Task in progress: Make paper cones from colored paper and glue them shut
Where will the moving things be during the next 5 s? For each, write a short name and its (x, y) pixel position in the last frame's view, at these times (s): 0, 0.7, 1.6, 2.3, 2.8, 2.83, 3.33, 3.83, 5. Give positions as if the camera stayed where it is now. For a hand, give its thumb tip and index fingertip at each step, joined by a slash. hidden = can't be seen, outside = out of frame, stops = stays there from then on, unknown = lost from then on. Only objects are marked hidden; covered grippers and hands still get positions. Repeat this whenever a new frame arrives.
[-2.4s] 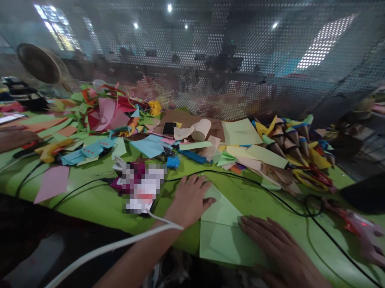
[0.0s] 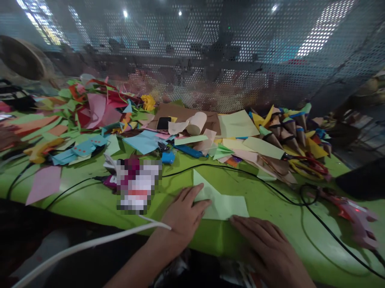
light green paper sheet: (217, 200) (215, 201) (218, 209) (219, 204) (216, 204) (217, 203) (214, 198) stops
left hand: (200, 210)/(210, 203) (213, 242)/(224, 216) (208, 235)/(221, 225) (206, 213)/(214, 200) (207, 207)/(217, 200) (208, 209)/(219, 203) (222, 247)/(232, 219) (233, 239)/(232, 217) (241, 239)/(236, 213)
right hand: (241, 245)/(230, 224) (254, 248)/(241, 228) (263, 234)/(249, 234) (251, 220)/(247, 199) (241, 244)/(228, 228) (242, 244)/(229, 228) (255, 226)/(239, 208) (193, 158)/(189, 150) unknown

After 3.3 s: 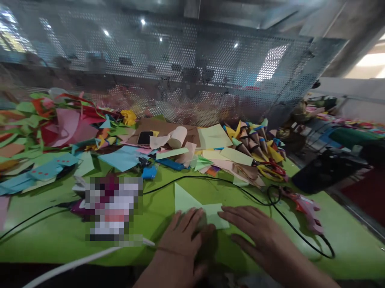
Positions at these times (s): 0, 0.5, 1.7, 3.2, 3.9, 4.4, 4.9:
light green paper sheet: (196, 208) (198, 207) (196, 206) (200, 210) (198, 210) (199, 210) (203, 214)
blue utility knife: (170, 164) (168, 165) hidden (271, 248) (270, 258) (255, 258) (254, 258)
left hand: (206, 259)/(214, 227) (216, 248)/(215, 225) (223, 246)/(217, 220) (224, 256)/(225, 220) (224, 254)/(224, 220) (229, 252)/(225, 216) (194, 222)/(209, 218)
right hand: (233, 230)/(218, 214) (175, 170)/(171, 162) unknown

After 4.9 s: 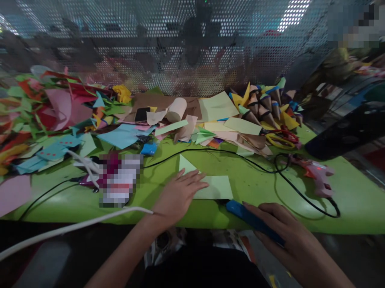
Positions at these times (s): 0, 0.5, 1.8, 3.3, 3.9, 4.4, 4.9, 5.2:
light green paper sheet: (203, 183) (202, 183) (206, 184) (201, 189) (187, 164) (193, 156) (203, 151) (188, 149)
blue utility knife: (251, 219) (248, 220) (232, 220) (167, 138) stops
left hand: (194, 190)/(209, 187) (207, 205)/(214, 184) (195, 191)/(206, 179) (197, 185)/(193, 177) (180, 157)/(177, 160) (187, 149)/(184, 152) (188, 159)/(193, 145) (180, 153)/(180, 149)
right hand: (259, 227)/(245, 206) (254, 227)/(240, 207) (243, 227)/(226, 208) (174, 139)/(168, 131) (216, 117)/(217, 118) (199, 144)/(205, 153) (206, 136)/(213, 145) (202, 146)/(207, 149)

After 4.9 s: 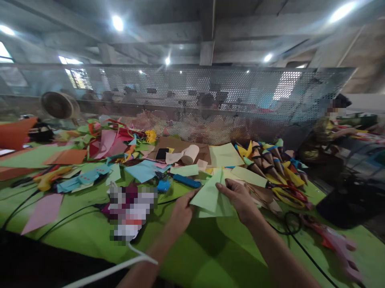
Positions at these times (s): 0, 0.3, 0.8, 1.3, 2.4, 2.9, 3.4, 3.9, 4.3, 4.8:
light green paper sheet: (212, 197) (199, 192) (201, 205) (203, 231) (204, 224) stops
left hand: (198, 202)/(203, 189) (192, 194)/(191, 191) (190, 206)/(188, 194) (190, 238)/(193, 205) (185, 224)/(186, 212) (185, 223)/(187, 222) (185, 223)/(188, 222) (196, 239)/(204, 224) (206, 272)/(204, 233) (180, 265)/(188, 232)
right hand: (215, 184)/(221, 192) (212, 192)/(216, 195) (214, 224)/(215, 198) (243, 258)/(215, 238) (223, 222)/(214, 212) (223, 220)/(214, 218) (223, 219)/(215, 217) (224, 222)/(217, 218) (220, 248)/(205, 232) (239, 258)/(223, 235)

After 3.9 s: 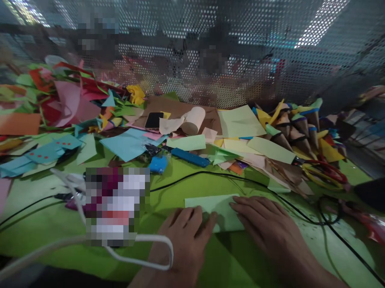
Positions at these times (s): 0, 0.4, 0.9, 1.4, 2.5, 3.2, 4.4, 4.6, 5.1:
light green paper sheet: (215, 213) (216, 211) (217, 214) (210, 215) (224, 229) (212, 215) (213, 212) stops
left hand: (206, 235)/(215, 217) (220, 278)/(215, 225) (186, 270)/(196, 230) (188, 270)/(190, 225) (186, 242)/(203, 236) (197, 240)/(206, 238) (187, 217)/(196, 206) (186, 218)/(196, 206) (199, 223)/(206, 217)
right hand: (244, 214)/(233, 207) (240, 252)/(219, 232) (260, 255)/(242, 231) (219, 219)/(206, 194) (252, 225)/(250, 241) (257, 242)/(241, 238) (237, 212)/(226, 206) stops

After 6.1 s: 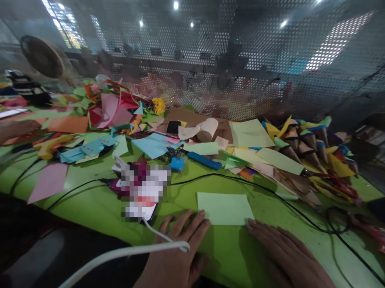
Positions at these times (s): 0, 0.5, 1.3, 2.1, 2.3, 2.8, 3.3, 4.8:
light green paper sheet: (224, 209) (226, 209) (228, 211) (228, 187) (240, 201) (244, 193) (252, 203) (252, 206)
left hand: (199, 246)/(211, 221) (195, 249)/(205, 224) (206, 227)/(205, 195) (217, 181)/(219, 181) (232, 187)/(230, 187) (230, 195)/(230, 186) (230, 196)/(232, 180) (244, 190)/(240, 198)
right hand: (264, 254)/(246, 227) (262, 236)/(253, 219) (240, 212)/(236, 204) (251, 192)/(253, 169) (253, 183)/(246, 166) (263, 181)/(257, 173) (280, 185)/(274, 182) (270, 173)/(267, 178)

